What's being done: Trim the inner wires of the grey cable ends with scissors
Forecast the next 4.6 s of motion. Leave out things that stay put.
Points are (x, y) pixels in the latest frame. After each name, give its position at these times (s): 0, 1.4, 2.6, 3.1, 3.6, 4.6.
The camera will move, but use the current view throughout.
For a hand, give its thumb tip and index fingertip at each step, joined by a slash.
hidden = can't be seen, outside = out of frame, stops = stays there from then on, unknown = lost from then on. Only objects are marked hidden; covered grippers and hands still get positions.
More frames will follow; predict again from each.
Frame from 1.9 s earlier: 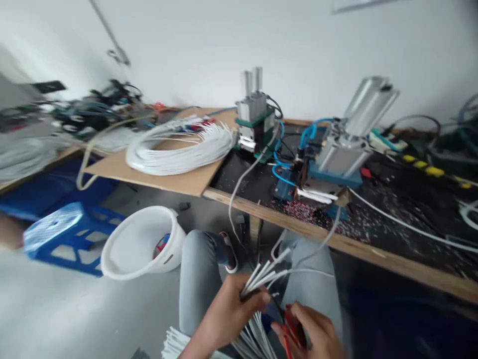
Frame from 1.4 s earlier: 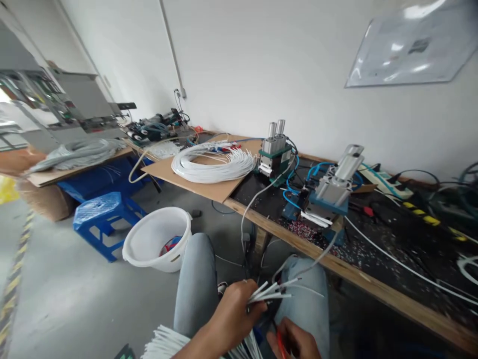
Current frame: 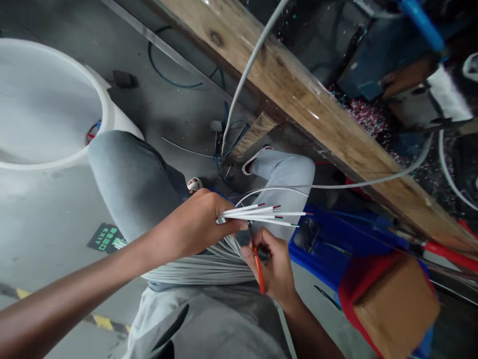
orange-handled scissors: (257, 261) (267, 255) (266, 256) (266, 254) (265, 251) (265, 246)
bundle of grey cables with stripped ends: (243, 213) (259, 221) (259, 222) (259, 220) (262, 221) (263, 213)
left hand: (244, 224)/(237, 234) (239, 219)/(248, 227) (245, 219)/(247, 228) (248, 218)/(251, 230) (238, 215)/(253, 221) (249, 213)/(254, 220)
right hand: (239, 250)/(255, 254) (247, 239)/(260, 250) stops

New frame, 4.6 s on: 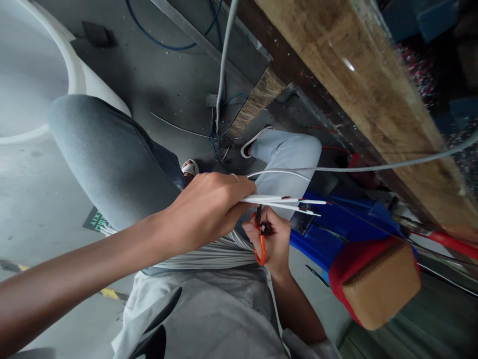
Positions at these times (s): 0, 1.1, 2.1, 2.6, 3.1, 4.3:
orange-handled scissors: (261, 235) (338, 265) (278, 260) (276, 259) (271, 253) (271, 252)
bundle of grey cables with stripped ends: (260, 200) (256, 204) (262, 212) (265, 212) stops
left hand: (244, 200)/(250, 208) (270, 216)/(264, 240) (261, 224)/(265, 246) (258, 218)/(262, 234) (267, 218)/(266, 230) (260, 212)/(262, 221)
right hand: (242, 224)/(257, 233) (293, 261)/(305, 253) (252, 243)/(273, 248) (250, 240)/(271, 244) (250, 234)/(269, 235) (254, 228)/(269, 240)

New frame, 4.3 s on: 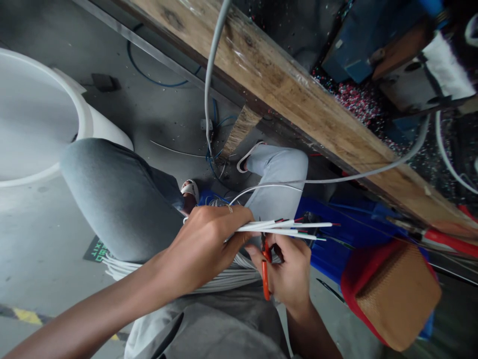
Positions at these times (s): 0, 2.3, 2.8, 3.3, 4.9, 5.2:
orange-handled scissors: (266, 267) (466, 145) stops
bundle of grey cables with stripped ends: (258, 227) (254, 233) (259, 249) (265, 289) (267, 283) (269, 270)
left hand: (251, 229)/(254, 238) (253, 239)/(254, 257) (249, 255)/(245, 277) (240, 294)/(254, 318) (243, 285)/(257, 296) (239, 272)/(248, 283)
right hand: (250, 244)/(265, 255) (301, 290)/(300, 256) (263, 266)/(262, 266) (272, 303)/(272, 299) (258, 283)/(269, 288) (263, 268)/(273, 277)

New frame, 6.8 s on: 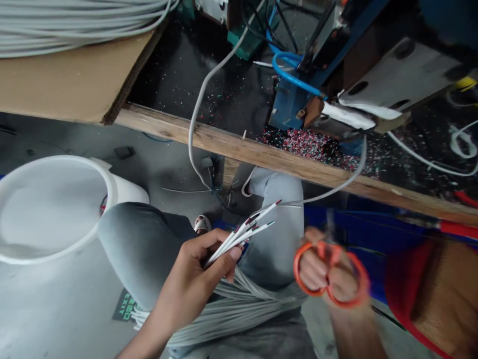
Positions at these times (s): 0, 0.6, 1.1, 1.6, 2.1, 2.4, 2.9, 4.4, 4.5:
orange-handled scissors: hidden (264, 294) (274, 293) (263, 300) (264, 302) (266, 304) (270, 306) (265, 299) (266, 299)
bundle of grey cables with stripped ends: (233, 241) (223, 249) (230, 254) (235, 257) (238, 263) (243, 264) (251, 269) stops
left hand: (241, 246)/(234, 267) (236, 252)/(228, 271) (242, 260)/(235, 276) (243, 266)/(233, 284) (243, 268)/(235, 285) (242, 270)/(235, 286) (235, 274)/(244, 280) (237, 276)/(251, 282) (238, 276)/(252, 283)

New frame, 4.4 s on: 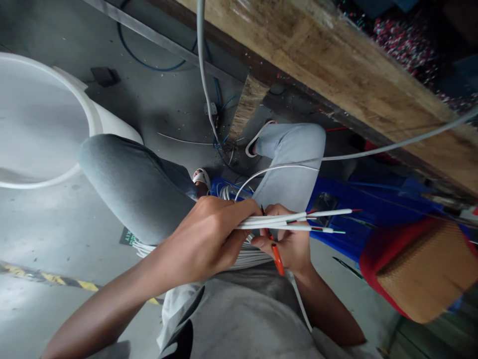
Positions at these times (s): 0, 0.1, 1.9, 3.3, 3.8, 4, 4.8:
bundle of grey cables with stripped ends: (261, 222) (262, 223) (278, 231) (278, 276) (275, 266) (275, 262) (280, 239)
left hand: (244, 225)/(260, 234) (244, 226)/(261, 234) (261, 235)/(275, 242) (245, 267)/(268, 285) unknown
right hand: (247, 238)/(266, 234) (246, 239)/(264, 231) (317, 261)/(314, 233) (289, 274)/(297, 291) (278, 272)/(275, 275) (276, 265)/(274, 269) (262, 233)/(278, 241)

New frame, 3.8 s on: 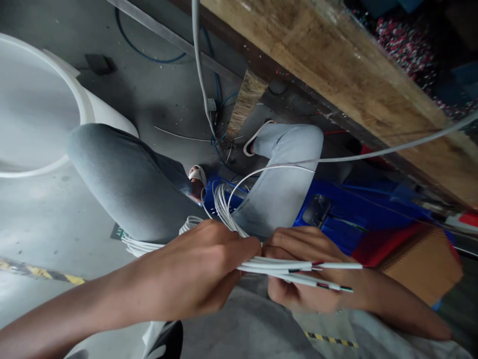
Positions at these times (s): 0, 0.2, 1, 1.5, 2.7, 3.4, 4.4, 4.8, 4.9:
bundle of grey cables with stripped ends: (265, 266) (265, 262) (271, 239) (253, 233) (250, 243) (231, 226) (228, 232) stops
right hand: (267, 272)/(265, 275) (266, 266)/(264, 269) (253, 233)/(269, 241) (260, 246)/(251, 241) unknown

